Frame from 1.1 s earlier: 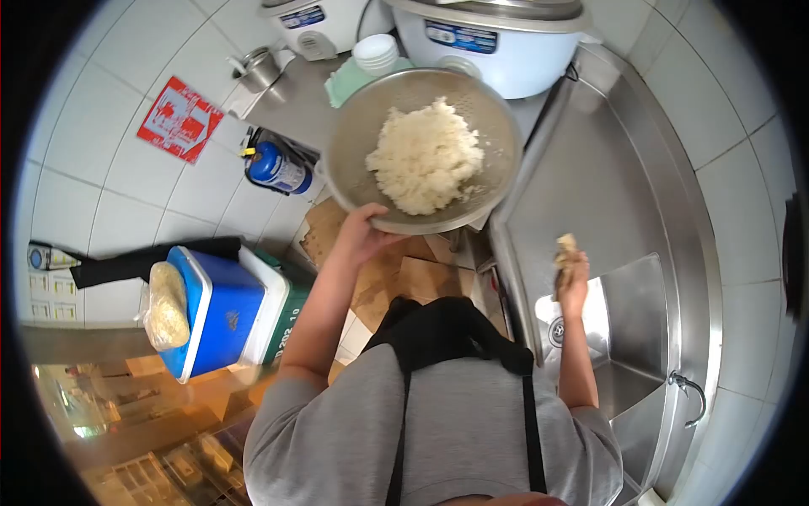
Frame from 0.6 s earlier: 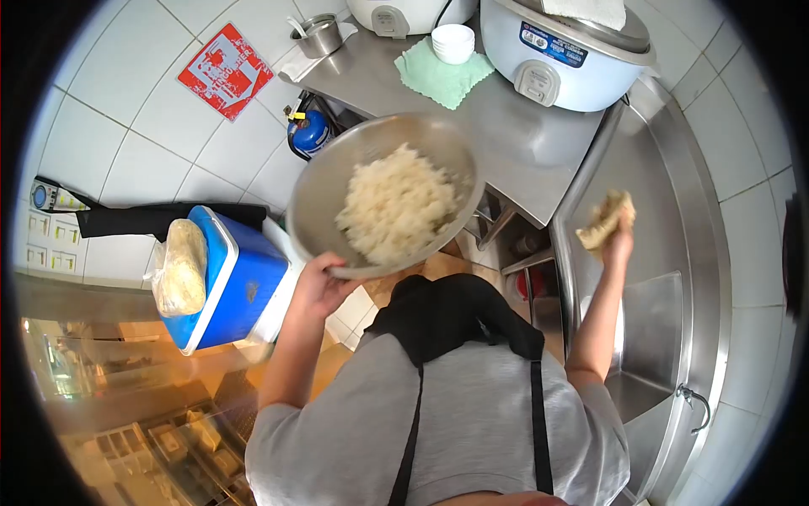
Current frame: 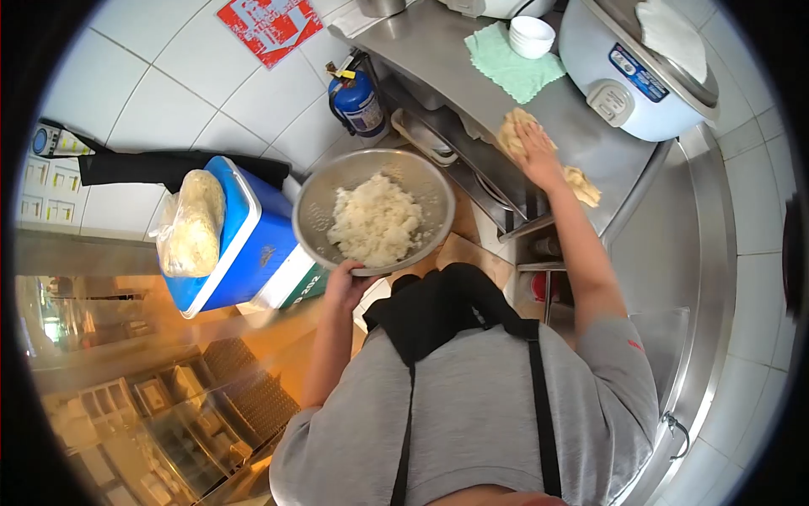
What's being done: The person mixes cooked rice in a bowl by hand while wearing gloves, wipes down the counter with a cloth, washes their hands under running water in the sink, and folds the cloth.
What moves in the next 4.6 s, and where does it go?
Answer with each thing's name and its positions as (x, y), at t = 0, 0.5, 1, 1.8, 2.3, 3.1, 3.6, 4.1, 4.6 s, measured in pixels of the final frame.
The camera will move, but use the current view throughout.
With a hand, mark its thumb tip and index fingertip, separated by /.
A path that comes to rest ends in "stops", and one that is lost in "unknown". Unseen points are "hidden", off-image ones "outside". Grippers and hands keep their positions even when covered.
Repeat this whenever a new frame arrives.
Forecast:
steel colander of cooked rice: (374, 211) (398, 203) (446, 159) (597, 187) (612, 185) stops
tan wiping cloth: (531, 148) (653, 248) (667, 291) (662, 282) (620, 282) (648, 444) (662, 429) (654, 381) (683, 331)
left hand: (360, 262)/(366, 251) (373, 250)/(384, 242) (390, 220)/(408, 209) (562, 214)/(570, 210) (549, 246)/(552, 260) (641, 420)/(662, 402) (661, 405)/(660, 400) (671, 350)/(670, 378) (701, 326)/(701, 319)
right hand: (517, 150)/(521, 124) (675, 230)/(679, 230) (697, 261)/(702, 257) (702, 281)/(699, 274) (617, 294)/(621, 283) (675, 444)/(671, 443) (686, 450)/(683, 448) (659, 400)/(663, 395) (700, 358)/(699, 350)

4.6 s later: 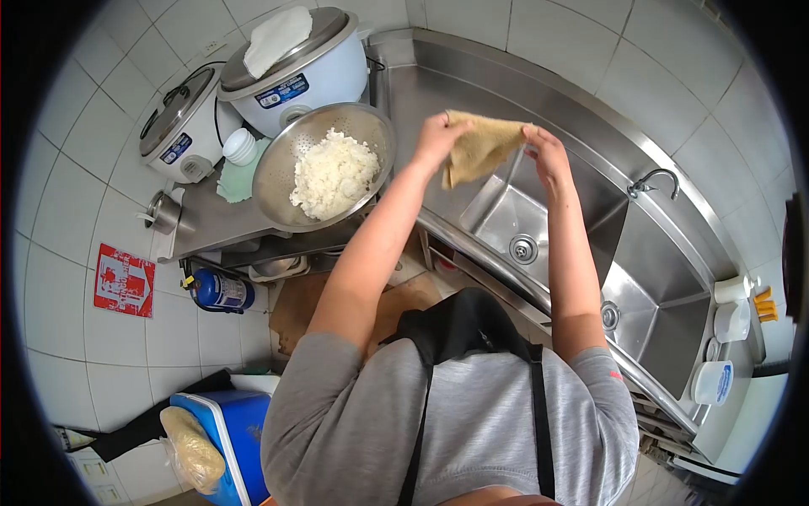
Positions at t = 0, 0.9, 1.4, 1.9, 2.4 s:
tan wiping cloth: (482, 145) (453, 164) (418, 175) stops
left hand: (470, 124)/(471, 121) (393, 259)/(393, 250) (391, 280)/(389, 281) (422, 312)/(413, 311) (502, 376)/(496, 367)
right hand: (524, 131)/(520, 131) (447, 177)/(443, 164) (424, 185)/(426, 173) (504, 376)/(509, 377) (490, 466)/(492, 464)

